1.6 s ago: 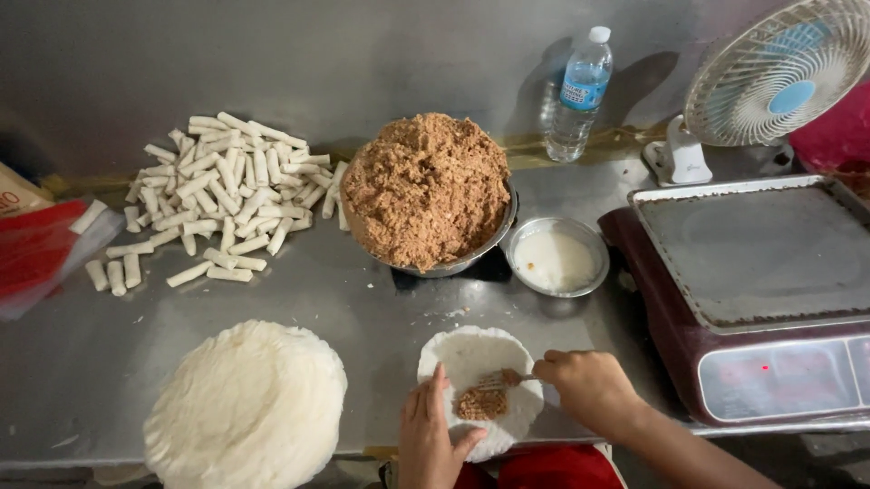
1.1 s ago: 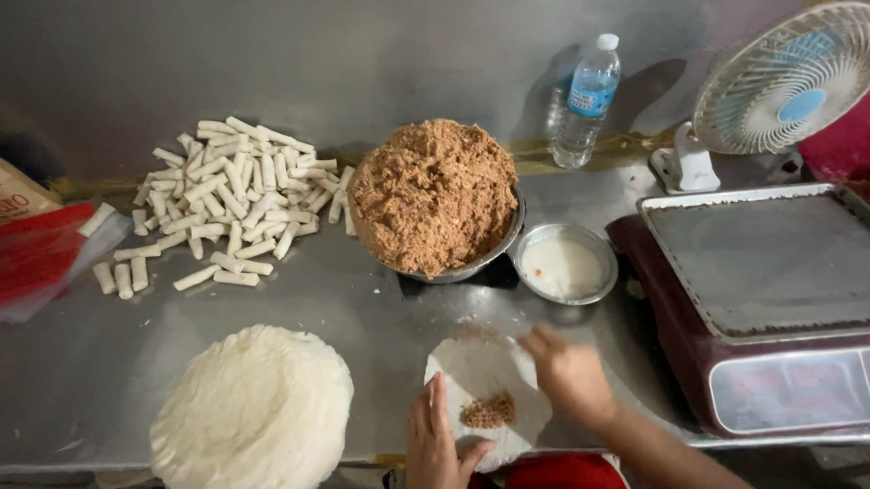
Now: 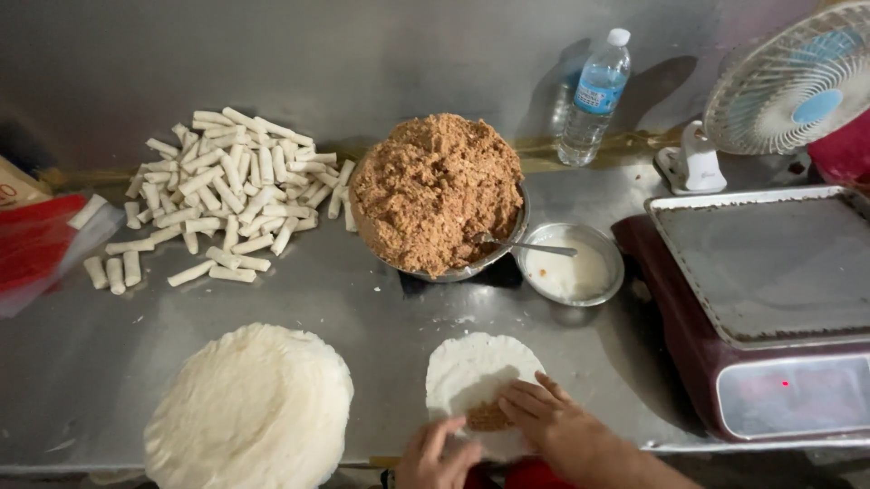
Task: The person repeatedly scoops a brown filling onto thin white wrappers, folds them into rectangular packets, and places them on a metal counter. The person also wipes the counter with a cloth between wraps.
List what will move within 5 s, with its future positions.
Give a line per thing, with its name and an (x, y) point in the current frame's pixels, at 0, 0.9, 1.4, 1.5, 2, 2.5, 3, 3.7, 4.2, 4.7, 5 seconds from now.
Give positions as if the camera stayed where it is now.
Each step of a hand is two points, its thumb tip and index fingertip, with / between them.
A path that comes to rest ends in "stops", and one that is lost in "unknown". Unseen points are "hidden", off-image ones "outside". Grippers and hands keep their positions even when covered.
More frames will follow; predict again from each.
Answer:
thin white wrapper: (485, 394) (481, 389) (463, 385) (460, 384) (471, 386) (465, 375) (465, 373) (459, 356) (458, 350) hidden hidden
left hand: (475, 446)/(473, 450) (480, 413)/(482, 411) (453, 422)/(465, 382) (437, 429)/(434, 407) (477, 417)/(477, 414) (463, 392)/(459, 391) (455, 387)/(455, 379) (443, 365)/(448, 353) (460, 365)/(452, 340) (242, 350)/(172, 325) (264, 410)/(262, 403)
right hand: (519, 437)/(499, 404) (515, 401)/(509, 406) (497, 427)/(477, 395) (488, 438)/(465, 401) (485, 408)/(483, 409) (478, 394)/(471, 390) (472, 372)/(470, 365) (469, 365)/(463, 352) (471, 352)/(458, 348) (505, 367)/(492, 383) (503, 367)/(491, 383)

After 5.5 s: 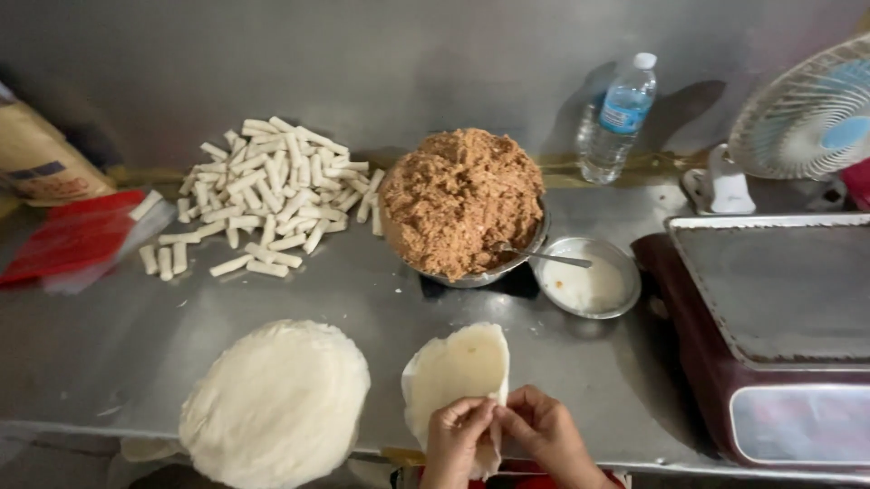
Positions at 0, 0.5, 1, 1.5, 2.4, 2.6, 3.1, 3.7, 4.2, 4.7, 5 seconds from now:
thin white wrapper: (458, 388) (454, 385) (457, 379) (487, 393) (521, 383) (527, 381) (510, 399) (503, 423) (500, 446) (500, 480) (492, 379)
left hand: (493, 403)/(498, 407) (492, 401)/(496, 404) (478, 389)/(471, 387) (468, 374)/(468, 372) (467, 401)/(455, 383) (484, 406)/(461, 375) (493, 403)/(478, 407) (481, 418)/(479, 407) (474, 420)/(475, 404) (462, 417)/(452, 407) (494, 423)/(480, 377)
right hand: (498, 411)/(502, 412) (499, 407)/(498, 410) (504, 392)/(502, 391) (503, 354)/(485, 364) (535, 372)/(526, 368) (499, 405)/(501, 401) (506, 403)/(497, 400) (527, 402)/(528, 412) (507, 401)/(500, 399) (502, 452)/(499, 451) (589, 326)/(576, 304)

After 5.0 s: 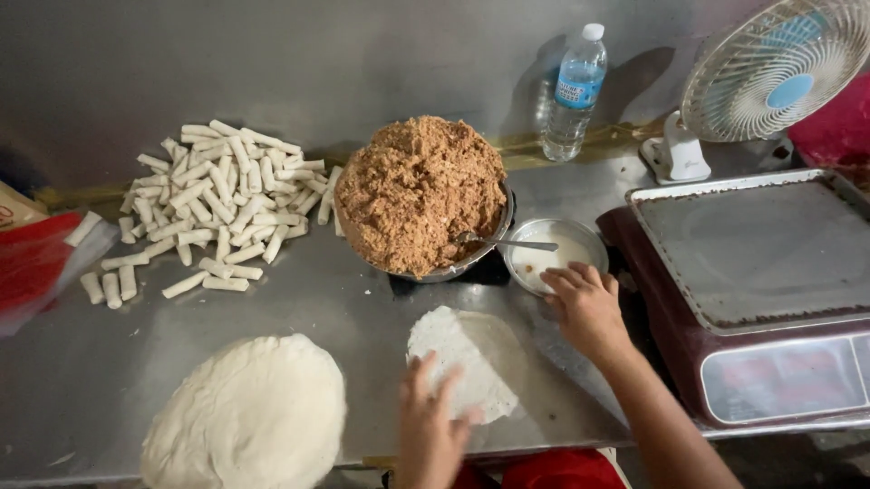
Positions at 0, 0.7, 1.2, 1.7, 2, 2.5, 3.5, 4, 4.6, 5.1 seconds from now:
metal fork: (507, 243) (507, 243) (497, 225) (493, 248) (501, 282) (518, 385) (495, 387) (500, 389) (500, 249) (500, 249)
thin white wrapper: (466, 365) (479, 396) (486, 405) (486, 407) (482, 405) (473, 401) (475, 401) (479, 401) (477, 374) (475, 386)
left hand: (472, 409)/(454, 365) (479, 442)/(486, 438) (485, 469)/(485, 460) (491, 467)/(486, 459) (480, 467)/(462, 424) (478, 426)/(449, 368) (487, 435)/(414, 352) (492, 434)/(418, 359) (459, 399)/(450, 399) (458, 429)/(463, 407)
right hand: (557, 302)/(543, 281) (452, 383)/(419, 353) (531, 223)/(506, 229) (525, 238)/(496, 249) (534, 267)/(505, 281) (570, 377)/(541, 385) (534, 381)/(522, 388) (543, 408)/(525, 389) (483, 268)/(459, 252) (477, 429)/(469, 414)

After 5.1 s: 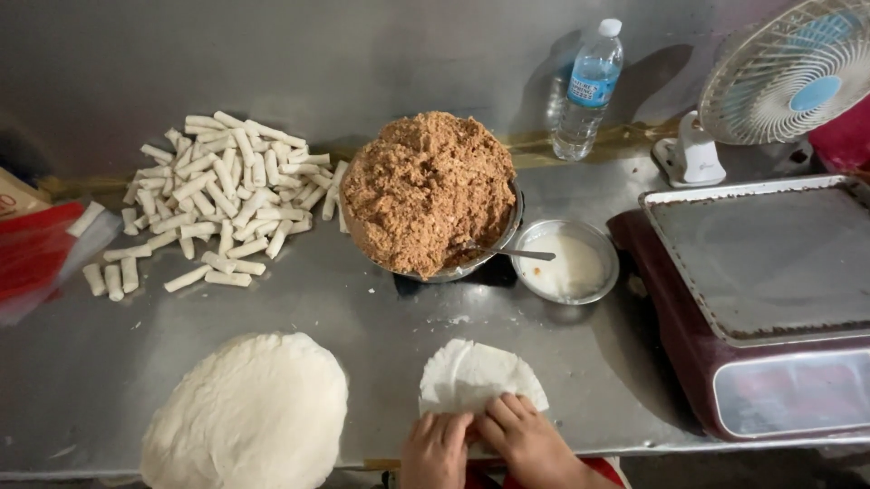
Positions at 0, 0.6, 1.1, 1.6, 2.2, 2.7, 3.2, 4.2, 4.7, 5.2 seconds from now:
thin white wrapper: (480, 390) (464, 383) (466, 385) (466, 377) (458, 371) (460, 359) (451, 334) (239, 93) (232, 115) (232, 115)
thin white wrapper: hidden hidden hidden hidden hidden hidden hidden (245, 422) (407, 411) (489, 375)
left hand: (461, 433)/(467, 410) (483, 412)/(472, 366) (464, 419)/(461, 416) (449, 388)/(453, 389) (451, 384)/(452, 377) (442, 369)/(448, 367) (440, 348)/(440, 315) (302, 387)/(242, 342) (391, 421)/(396, 428) (478, 420)/(456, 377)
right hand: (481, 434)/(474, 419) (504, 420)/(490, 398) (498, 422)/(478, 407) (474, 413)/(467, 402) (465, 383)/(457, 373) (468, 360)/(475, 356) (449, 349)/(453, 308) (540, 358)/(522, 365) (505, 403)/(491, 361) (573, 307)/(558, 282)

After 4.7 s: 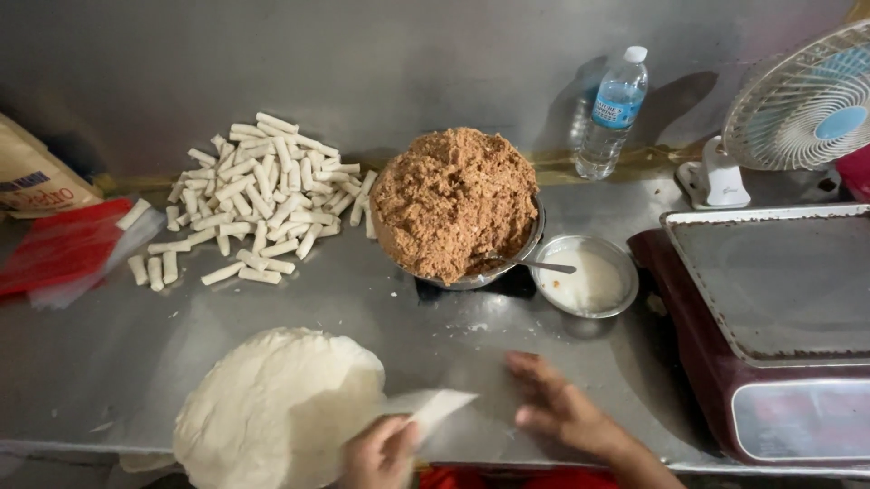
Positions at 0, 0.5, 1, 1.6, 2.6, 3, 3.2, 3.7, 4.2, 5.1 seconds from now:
metal fork: (527, 264) (527, 264) (527, 264) (525, 255) (529, 248) (551, 288) (542, 397) (565, 398) (547, 390) (535, 242)
thin white wrapper: (426, 412) (507, 381) (509, 402) stops
left hand: (410, 421)/(413, 428) (495, 426)/(475, 382) (512, 448)/(514, 440) (511, 455)/(519, 442) (521, 461)/(519, 449) (506, 460)/(494, 423) (522, 439)/(492, 370) (511, 429)/(499, 364) (511, 437)/(483, 366) (489, 442)/(489, 433)
right hand: (523, 410)/(510, 368) (593, 321)/(579, 295) (498, 387)/(489, 345) (544, 277)/(518, 243) (574, 239)/(539, 247) (584, 277)/(563, 288) (580, 391)/(564, 395) (605, 389)/(588, 400) (595, 386)/(572, 393) (550, 272)/(530, 254)

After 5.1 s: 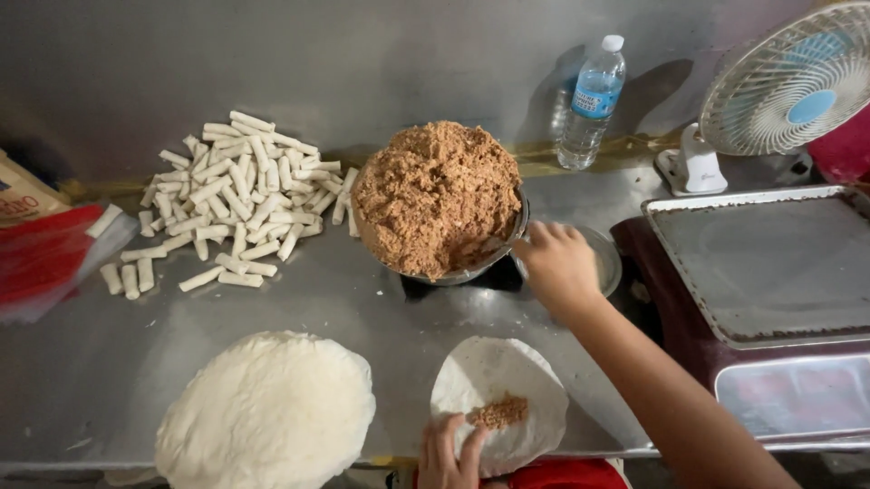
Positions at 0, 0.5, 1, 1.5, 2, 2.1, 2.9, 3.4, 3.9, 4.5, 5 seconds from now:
thin white wrapper: (499, 405) (480, 373) (489, 376) (472, 381) (483, 377) (486, 379) (483, 376) (477, 371) (477, 362) (467, 353) (462, 341)
left hand: (479, 440)/(478, 431) (464, 386)/(471, 350) (485, 403)/(488, 396) (475, 402)/(486, 357) (486, 418)/(481, 403) (489, 416)/(491, 408) (474, 391)/(482, 389) (467, 382)/(464, 385) (457, 370)/(468, 367) (456, 371)/(460, 347) (465, 348)/(463, 330)
right hand: (534, 267)/(514, 249) (494, 366)/(477, 366) (527, 392)/(520, 394) (507, 422)/(492, 390) (511, 414)/(498, 396) (517, 412)/(497, 403) (503, 412)/(489, 401) (483, 380)/(480, 375) (486, 356)/(481, 353) (483, 372)/(468, 345) (481, 344)/(470, 332)

